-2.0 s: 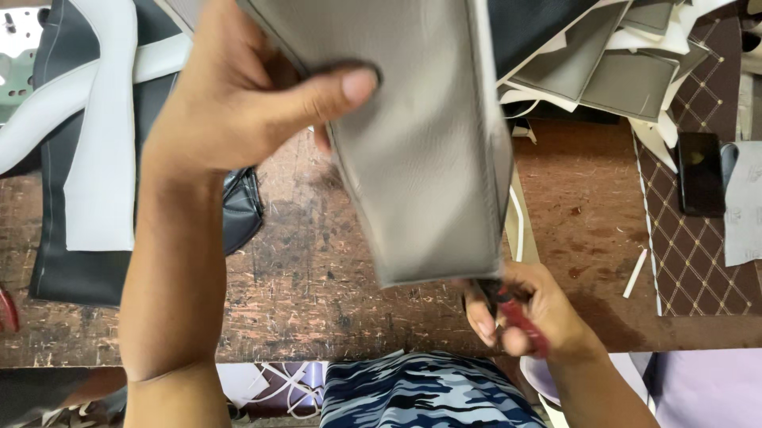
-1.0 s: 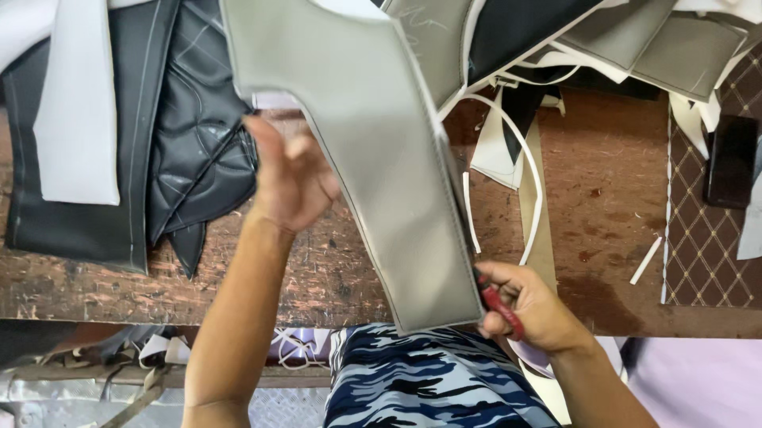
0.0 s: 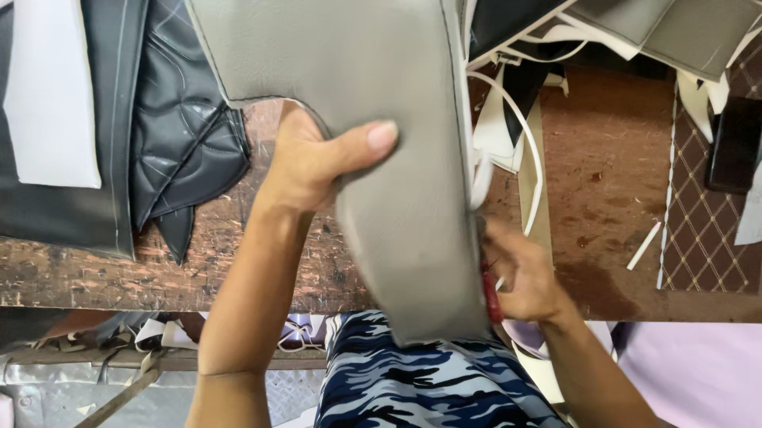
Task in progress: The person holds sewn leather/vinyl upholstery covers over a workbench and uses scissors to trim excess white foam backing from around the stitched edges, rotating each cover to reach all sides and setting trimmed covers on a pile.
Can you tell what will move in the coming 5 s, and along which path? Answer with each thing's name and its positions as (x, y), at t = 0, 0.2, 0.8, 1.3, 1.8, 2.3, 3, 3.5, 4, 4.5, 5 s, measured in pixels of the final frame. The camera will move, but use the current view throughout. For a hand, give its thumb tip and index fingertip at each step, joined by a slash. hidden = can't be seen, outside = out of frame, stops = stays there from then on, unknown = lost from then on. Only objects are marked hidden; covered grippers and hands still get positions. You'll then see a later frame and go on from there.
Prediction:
gray vinyl cover with white foam backing: (369, 101) (351, 82) (374, 89) (378, 109) (391, 117) (394, 117) (402, 87) (399, 93) (378, 114) (389, 110) (409, 118)
red-handled scissors: (486, 262) (487, 255) (494, 257) (498, 250) (506, 257) (509, 247) (507, 238) (517, 232) (505, 256) (496, 241) (497, 232)
left hand: (381, 133)/(384, 80) (379, 99)/(365, 55) (402, 128)/(394, 88) (416, 156)/(412, 119) (433, 177)/(432, 144) (429, 177)/(426, 143) (427, 117)/(419, 69) (422, 132)/(420, 61) (369, 184)/(392, 102) (384, 179)/(406, 96) (249, 84)/(392, 54)
right hand: (471, 304)/(466, 236) (494, 279)/(455, 262) (509, 322)/(460, 261) (510, 314)/(462, 241) (506, 313)/(465, 242) (535, 320)/(468, 244) (529, 314)/(492, 230) (552, 334)/(480, 259) (579, 347)/(482, 269) (538, 331)/(472, 256) (524, 324)/(476, 250)

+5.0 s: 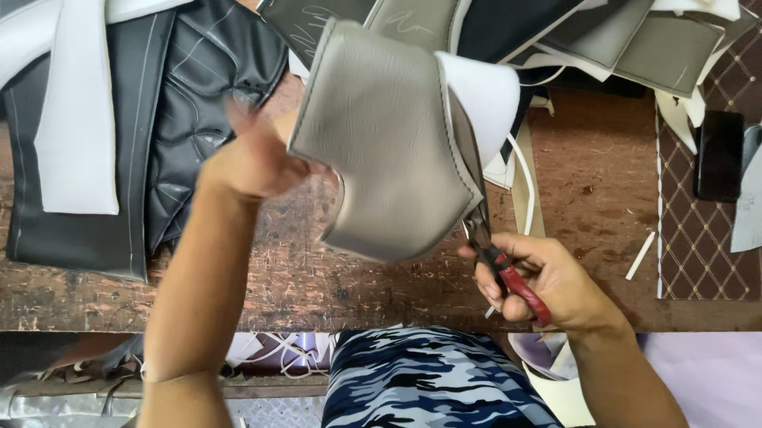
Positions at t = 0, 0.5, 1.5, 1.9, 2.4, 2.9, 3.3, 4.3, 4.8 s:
gray vinyl cover with white foam backing: (393, 137) (372, 106) (410, 101) (455, 90) (460, 113) (454, 109) (469, 93) (475, 98) (508, 60)
red-handled scissors: (480, 235) (478, 255) (498, 246) (534, 253) (513, 237) (500, 247) (508, 232) (503, 233) (520, 215)
left hand: (259, 112)/(377, 85) (374, 155)/(382, 71) (413, 173)/(441, 77) (461, 172)/(495, 56) (469, 177)/(490, 91) (452, 159)/(469, 54) (484, 121)/outside (466, 127)/(498, 39) outside
right hand: (505, 316)/(464, 254) (497, 331)/(466, 271) (488, 303)/(488, 222) (531, 316)/(501, 218) (513, 314)/(471, 232) (486, 309)/(475, 239) (532, 322)/(475, 231) (476, 288)/(484, 215) (541, 327)/(484, 254)

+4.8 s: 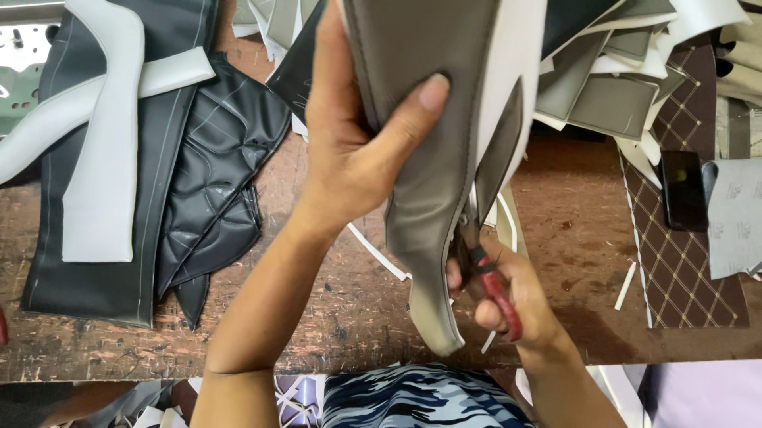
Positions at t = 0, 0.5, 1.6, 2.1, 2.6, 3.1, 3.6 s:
gray vinyl cover with white foam backing: (429, 125) (433, 126) (460, 132) (481, 137) (484, 154) (476, 159) (487, 166)
red-handled scissors: (473, 235) (470, 238) (498, 226) (517, 222) (529, 219) (520, 195) (540, 185)
left hand: (437, 85)/outside (436, 103)/(379, 9) (466, 177)/(442, 97) (482, 108)/(465, 65) (489, 145)/(485, 122) (475, 157)/(470, 129) (480, 170)/(480, 142)
right hand: (490, 321)/(452, 271) (480, 322)/(449, 247) (479, 283)/(457, 224) (513, 288)/(460, 235) (530, 259)/(472, 200) (516, 249)/(472, 205) (553, 249)/(489, 185)

